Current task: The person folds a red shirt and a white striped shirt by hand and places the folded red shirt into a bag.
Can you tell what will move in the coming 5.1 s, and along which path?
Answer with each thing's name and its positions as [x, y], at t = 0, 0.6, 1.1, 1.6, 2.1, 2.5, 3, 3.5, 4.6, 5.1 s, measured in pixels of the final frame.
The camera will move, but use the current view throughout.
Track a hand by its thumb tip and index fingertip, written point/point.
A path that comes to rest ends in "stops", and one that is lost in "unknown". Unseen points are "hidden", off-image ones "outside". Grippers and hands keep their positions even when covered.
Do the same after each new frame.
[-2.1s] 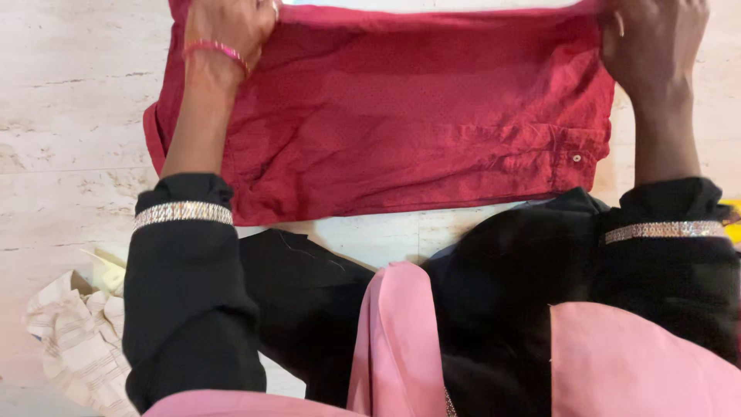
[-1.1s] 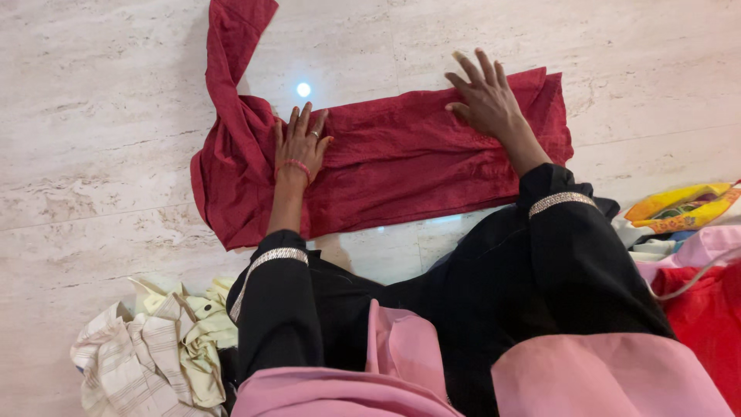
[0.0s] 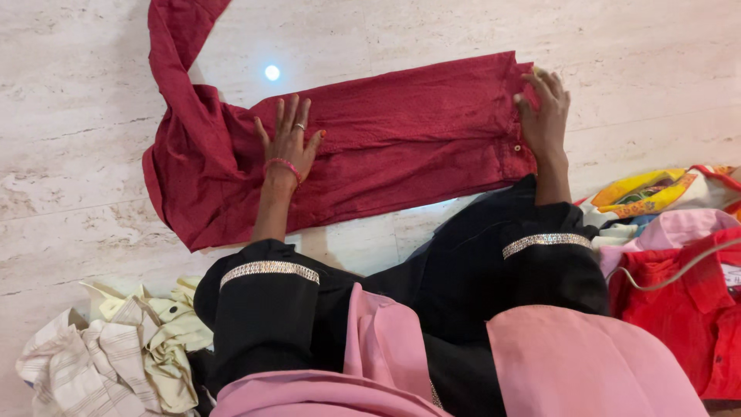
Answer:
dark red button-up shirt: [345, 148] [348, 150] [361, 156] [394, 149] [395, 148] [379, 157] [354, 152] [365, 156] [360, 144] [332, 138]
left hand: [323, 135]/[305, 104] [394, 161]/[401, 142] [485, 106]/[486, 83] [479, 50]/[487, 43] [477, 30]/[469, 32] [490, 87]/[505, 78] [489, 114]/[495, 106] [505, 159]/[508, 130] [231, 148]/[204, 133] [230, 117]/[212, 103]
right hand: [514, 103]/[521, 84] [492, 121]/[504, 120] [494, 107]/[502, 96] [509, 123]/[506, 101] [491, 114]/[483, 101] [480, 99]/[472, 90] [523, 66]/[508, 59] [513, 83]/[539, 48] [392, 159]/[389, 127] [267, 151]/[252, 118]

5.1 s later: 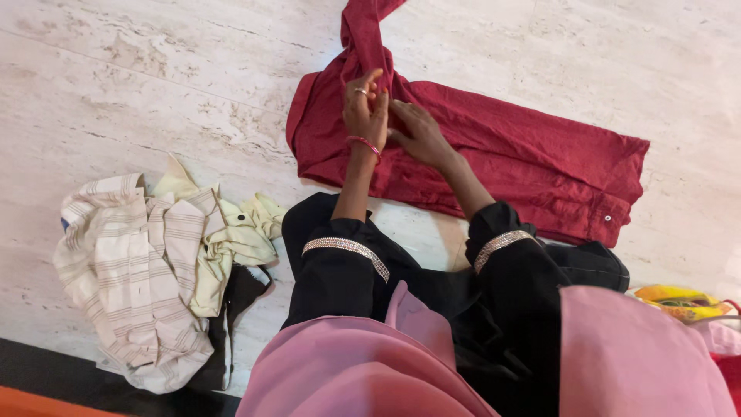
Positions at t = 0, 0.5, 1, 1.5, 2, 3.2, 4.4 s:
dark red button-up shirt: [461, 151] [442, 144] [457, 150] [456, 153] [453, 154] [497, 203] [465, 166]
left hand: [386, 93]/[378, 74] [380, 87]/[372, 68] [433, 139]/[435, 114] [378, 88]/[364, 73] [348, 77]/[317, 68] [448, 187]/[454, 167] [335, 90]/[335, 71]
right hand: [391, 135]/[392, 102] [404, 146]/[401, 137] [458, 52]/outside [646, 234]/[667, 171] [730, 295]/outside [640, 281]/[651, 270] [643, 172]/[642, 171]

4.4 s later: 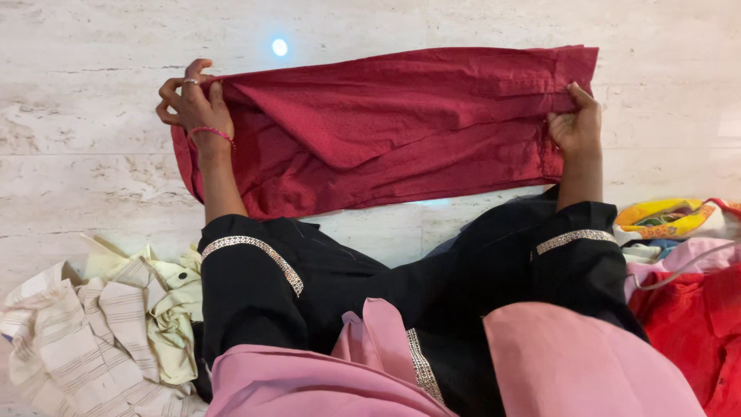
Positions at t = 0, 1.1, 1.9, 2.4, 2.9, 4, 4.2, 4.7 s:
dark red button-up shirt: [388, 130] [380, 125] [375, 129] [369, 136] [322, 127] [391, 138] [375, 141] [343, 134]
left hand: [219, 86]/[209, 65] [228, 76]/[211, 43] [337, 137]/[308, 101] [384, 150]/[373, 116] [394, 132]/[381, 114] [459, 211]/[434, 162] [436, 192]/[413, 169] [352, 181]/[338, 176]
right hand: [574, 85]/[573, 84] [554, 88]/[575, 68] [519, 101]/[550, 98] [496, 98]/[519, 89] [465, 118]/[462, 106] [470, 159]/[485, 133] [387, 164]/[398, 129] [347, 182]/[348, 149]

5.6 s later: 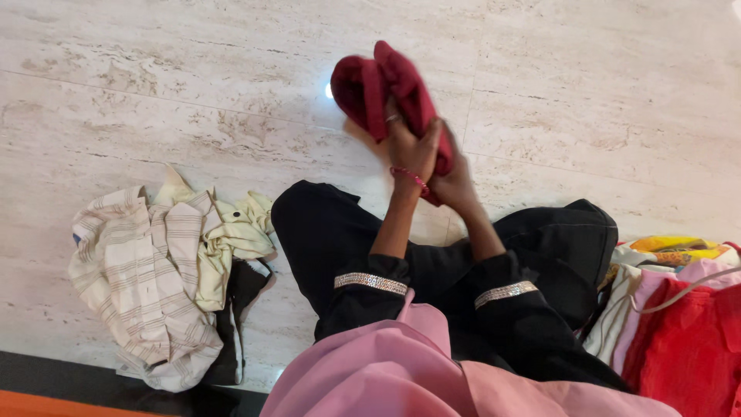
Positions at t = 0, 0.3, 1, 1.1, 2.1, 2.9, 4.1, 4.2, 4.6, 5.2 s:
dark red button-up shirt: [396, 110] [439, 128] [446, 159] [439, 160] [443, 153] [446, 148] stops
left hand: [437, 123]/[394, 97] [511, 151]/[511, 108] [407, 133]/[384, 127] [400, 122]/[382, 117] [394, 102]/[391, 106] [459, 118]/[458, 107] [439, 130]/[408, 78] [443, 142]/[422, 101] [431, 162]/[420, 133] [454, 180]/[450, 154]
right hand: [425, 171]/[444, 121] [500, 170]/[496, 164] [517, 157]/[526, 152] [506, 140]/[512, 144] [512, 121]/[514, 111] [469, 123]/[479, 109] [458, 126]/[512, 94] [465, 132]/[511, 106] [468, 164]/[497, 141] [463, 181]/[481, 156]

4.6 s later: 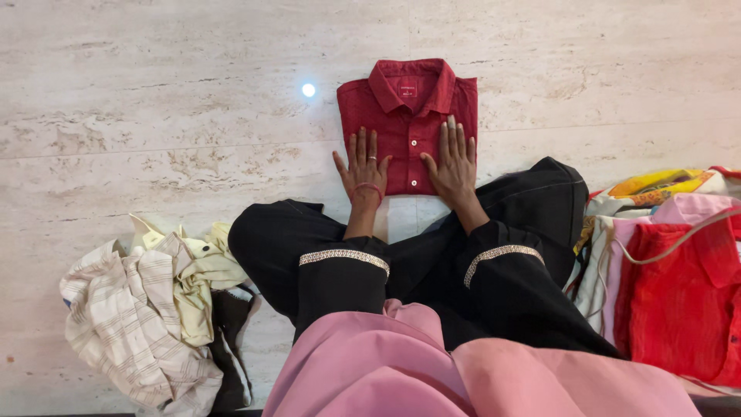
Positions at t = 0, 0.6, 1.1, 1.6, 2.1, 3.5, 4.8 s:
left hand: [388, 156]/[371, 129] [415, 170]/[405, 144] [404, 170]/[382, 144] [340, 169]/[332, 161] [372, 171]/[358, 171] [360, 157]/[354, 161] [354, 126]/[323, 106]
right hand: [422, 152]/[447, 121] [422, 169]/[435, 140] [434, 154]/[459, 126] [476, 147]/[496, 135] [458, 154]/[484, 137] [472, 152]/[479, 149] [453, 117]/[471, 95]

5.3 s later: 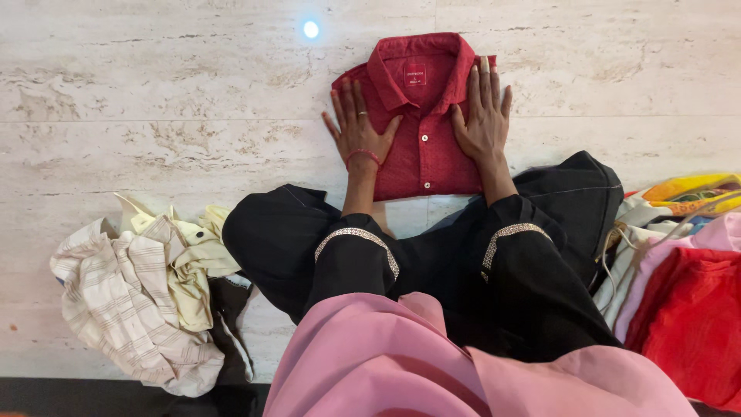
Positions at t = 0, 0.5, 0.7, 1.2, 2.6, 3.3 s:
left hand: [397, 120]/[353, 84] [437, 170]/[423, 141] [443, 178]/[425, 147] [378, 150]/[338, 138] [419, 159]/[393, 130] [405, 119]/[377, 88]
right hand: [452, 108]/[479, 68] [449, 168]/[466, 135] [449, 175]/[469, 141] [486, 146]/[520, 118] [466, 156]/[490, 123] [460, 112]/[489, 78]

